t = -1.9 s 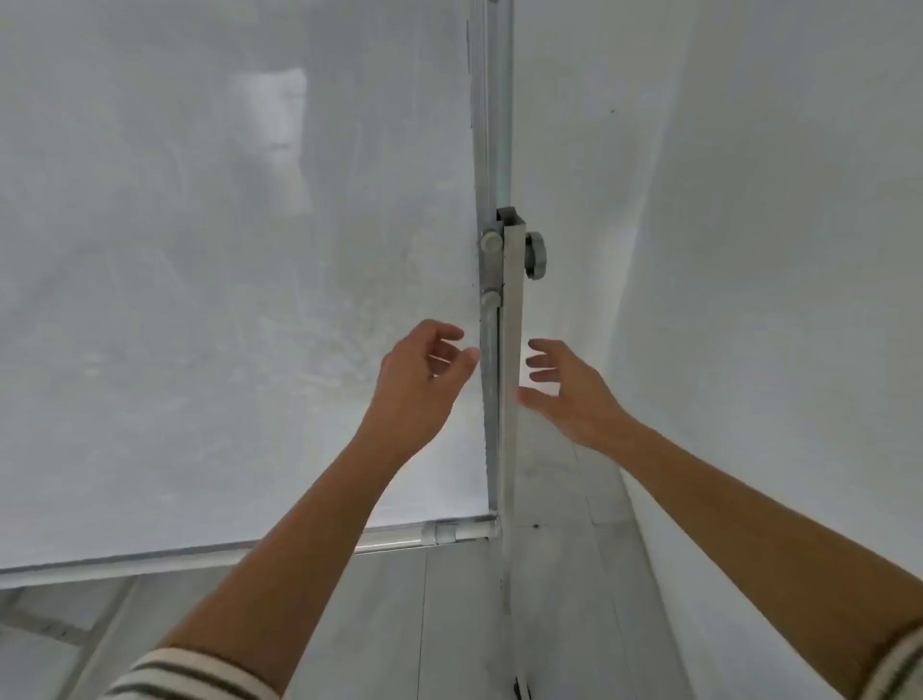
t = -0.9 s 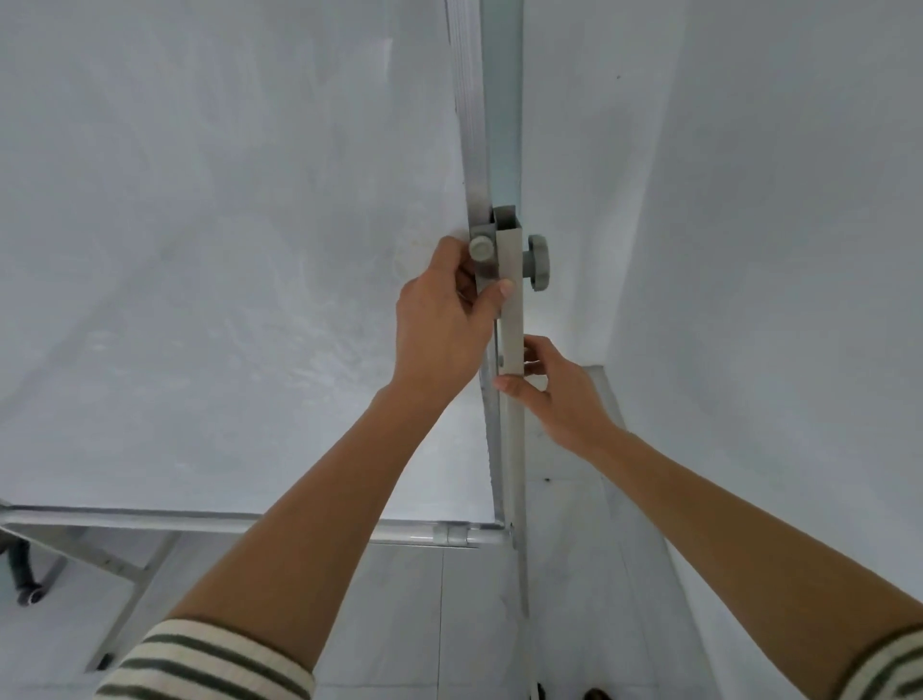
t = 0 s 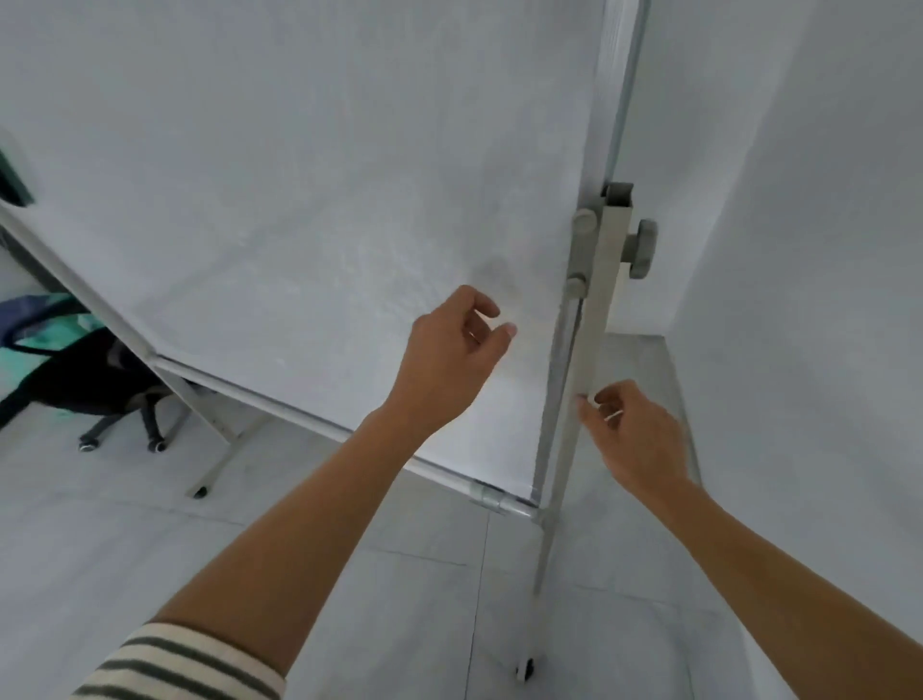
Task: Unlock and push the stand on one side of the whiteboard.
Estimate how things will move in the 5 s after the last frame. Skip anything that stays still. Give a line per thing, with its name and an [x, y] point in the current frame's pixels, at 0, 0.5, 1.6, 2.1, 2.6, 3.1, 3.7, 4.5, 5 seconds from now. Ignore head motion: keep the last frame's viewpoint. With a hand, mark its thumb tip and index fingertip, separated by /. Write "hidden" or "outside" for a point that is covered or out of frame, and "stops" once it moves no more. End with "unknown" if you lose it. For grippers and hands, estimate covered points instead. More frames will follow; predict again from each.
wheeled whiteboard with stand: [317, 209] [317, 209] [317, 209] [317, 209] [47, 141] outside outside outside outside
left hand: [513, 324]/[497, 319] [218, 578]/[214, 576] outside outside outside outside outside outside outside
right hand: [580, 399]/[595, 403] [428, 510]/[434, 504] [106, 353]/[106, 349] [21, 273]/[27, 268] [15, 250]/[47, 241] outside outside outside outside

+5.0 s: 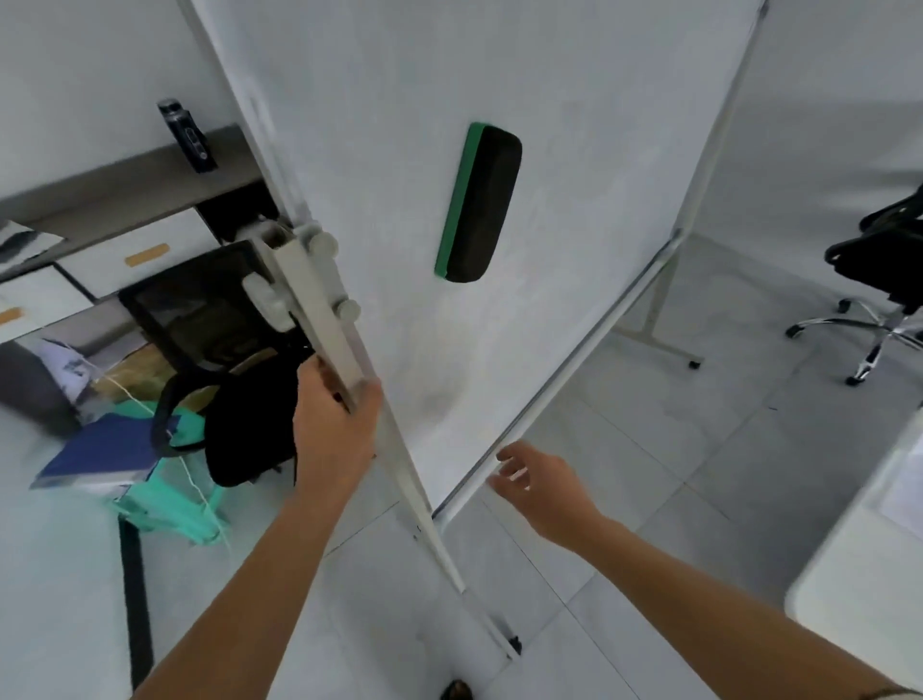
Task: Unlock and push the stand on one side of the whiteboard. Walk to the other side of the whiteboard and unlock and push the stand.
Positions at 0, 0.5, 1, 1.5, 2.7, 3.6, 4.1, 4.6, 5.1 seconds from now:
wheeled whiteboard with stand: [555, 188] [474, 220] [474, 220] [474, 220] [474, 220] [645, 54] [594, 114] [518, 129] [422, 209]
left hand: [377, 378]/[340, 356] [548, 498]/[551, 493] [675, 298]/[671, 303] [762, 198]/[762, 196] [755, 82]/[757, 72] [744, 30]/[749, 8] [665, 32]/[667, 26] [602, 50]/[604, 47] [530, 82]/[535, 81]
right hand: [489, 476]/[497, 459] [774, 521]/[775, 514] [827, 379]/[831, 372] [910, 248]/[911, 244] [789, 90]/[788, 88] [727, 97]/[705, 104] [662, 113]/[639, 119] [606, 142]/[583, 147] [547, 183]/[521, 190]

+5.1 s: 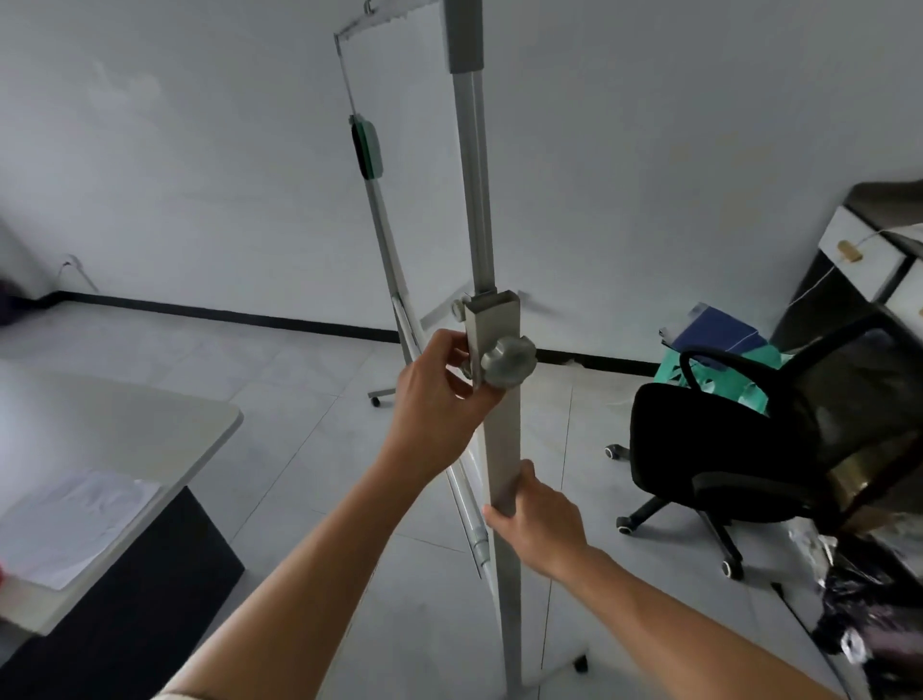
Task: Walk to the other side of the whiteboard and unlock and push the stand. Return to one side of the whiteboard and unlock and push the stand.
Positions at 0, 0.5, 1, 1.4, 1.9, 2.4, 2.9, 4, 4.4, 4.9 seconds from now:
wheeled whiteboard with stand: [425, 217] [410, 189] [422, 164] [451, 168] [464, 216] [464, 216] [464, 216] [464, 216] [357, 131] [288, 158]
left hand: [511, 376]/[483, 351] [495, 264]/[474, 249] [512, 214]/[494, 209] [572, 194]/[554, 191] [500, 285]/[492, 282] [314, 392]/[312, 387] [262, 343]/[262, 338] [301, 159]/[303, 154] [321, 151]/[321, 144] [271, 156]/[285, 160]
right hand: [479, 500]/[509, 472] [480, 371]/[496, 353] [495, 312]/[507, 300] [548, 292]/[558, 284] [551, 356]/[553, 360] [426, 347]/[428, 349] [377, 308]/[379, 308] [320, 218]/[321, 211] [318, 194]/[332, 191] [283, 201]/[292, 202]

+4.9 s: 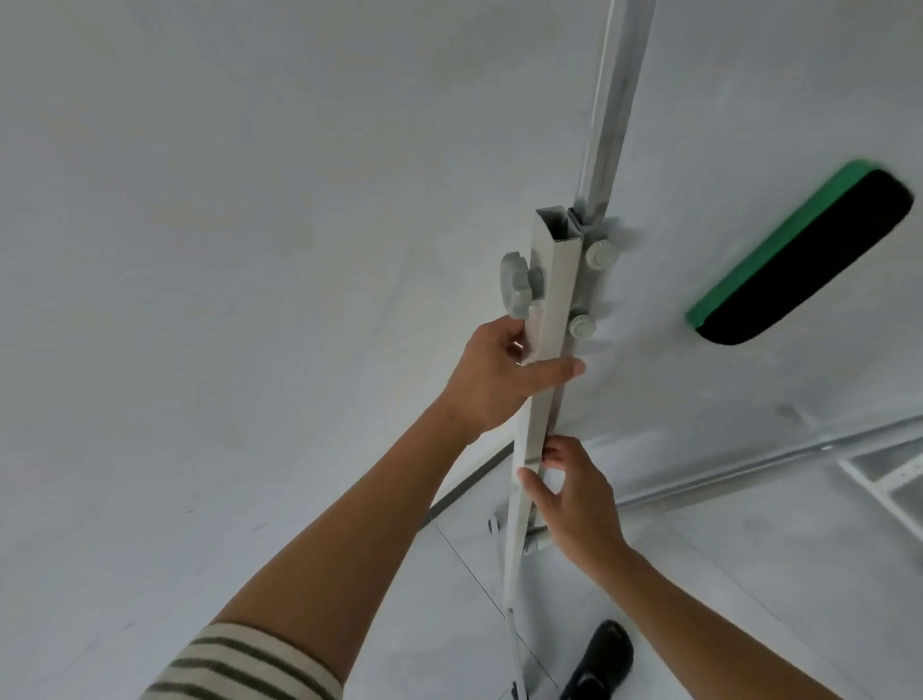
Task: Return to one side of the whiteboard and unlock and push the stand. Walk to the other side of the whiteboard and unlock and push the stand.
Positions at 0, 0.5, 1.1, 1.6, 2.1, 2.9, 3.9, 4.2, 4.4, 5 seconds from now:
wheeled whiteboard with stand: [772, 318] outside [770, 286] [770, 286] [770, 286] [770, 286] outside outside outside outside
left hand: [588, 361]/[564, 340] [716, 570]/[663, 513] outside outside outside outside outside outside outside outside
right hand: [519, 469]/[538, 447] [593, 660]/[612, 615] outside outside outside outside outside outside outside outside

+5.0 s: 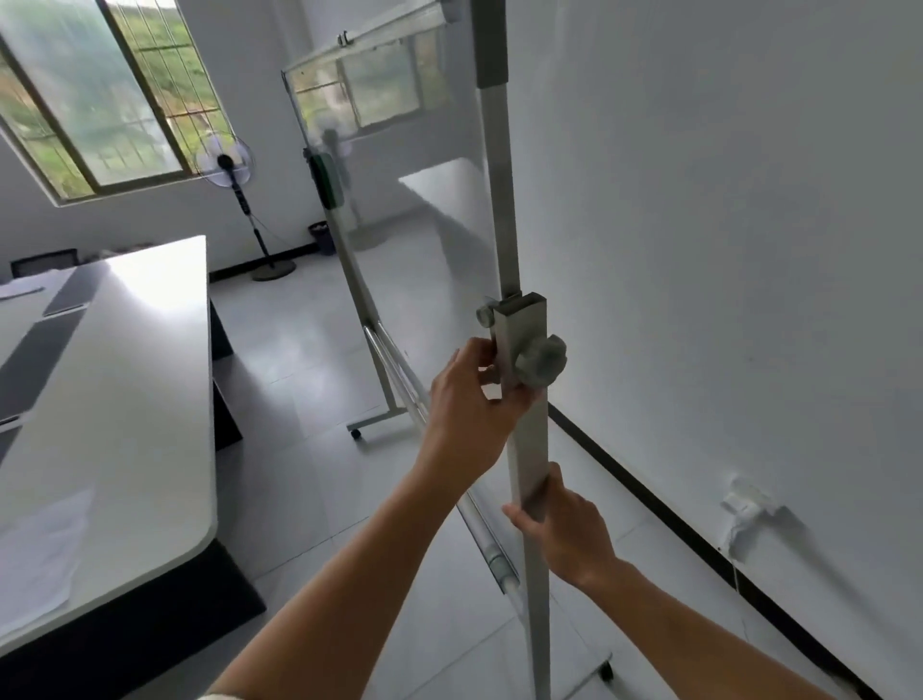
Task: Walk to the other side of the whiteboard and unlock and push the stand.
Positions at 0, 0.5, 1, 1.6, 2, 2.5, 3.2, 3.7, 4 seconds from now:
wheeled whiteboard with stand: [411, 238] [380, 192] [339, 175] [259, 173] [234, 166] [224, 157] [228, 145] [241, 140] [245, 137]
left hand: [538, 381]/[510, 353] [477, 270]/[458, 253] [406, 244]/[392, 228] [316, 228]/[305, 219] [278, 215]/[271, 207] [262, 194]/[255, 189] [266, 173]/[259, 169] [279, 158]/[272, 158] [286, 151]/[279, 151]
right hand: [499, 503]/[530, 476] [460, 366]/[482, 351] [405, 331]/[419, 317] [320, 305]/[338, 291] [288, 283]/[305, 271] [271, 254]/[286, 244] [274, 223]/[284, 218] [287, 203]/[295, 202] [293, 194]/[300, 193]

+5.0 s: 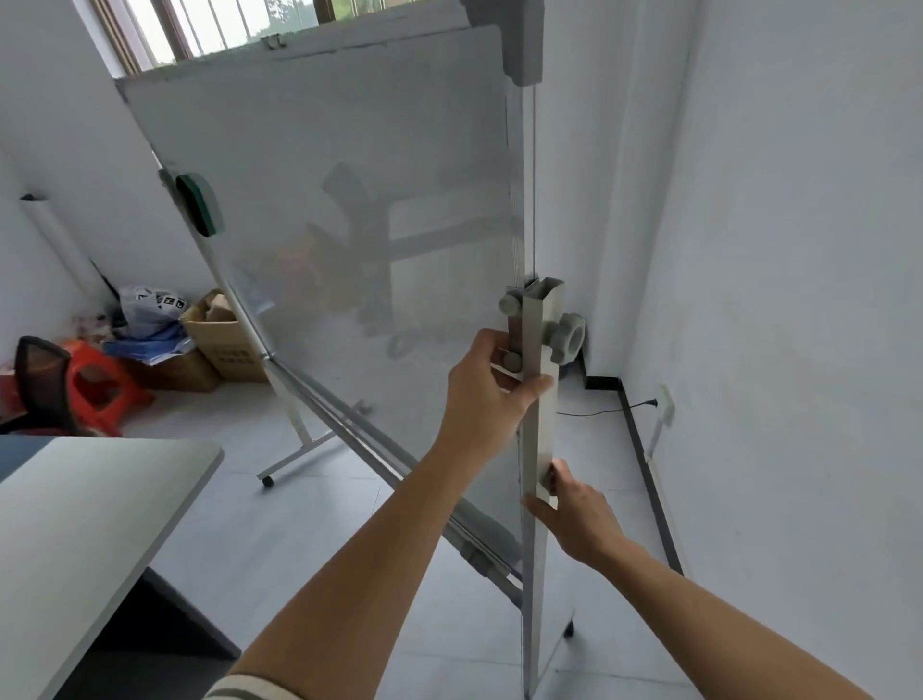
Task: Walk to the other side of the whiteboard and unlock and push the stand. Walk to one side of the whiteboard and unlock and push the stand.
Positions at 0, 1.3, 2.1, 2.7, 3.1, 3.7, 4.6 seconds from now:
wheeled whiteboard with stand: [353, 260] [407, 153] [380, 145] [330, 215] [330, 215] [330, 215] [286, 219]
left hand: [552, 374]/[524, 349] [519, 179]/[506, 172] [488, 159]/[474, 154] [433, 229]/[428, 232] [345, 316]/[342, 317] [212, 324]/[211, 327] [119, 202]/[126, 220]
right hand: [522, 495]/[541, 476] [510, 255]/[511, 249] [484, 222]/[483, 217] [474, 264]/[479, 264] [398, 289]/[398, 290] [286, 288]/[284, 287] [199, 273]/[198, 271]

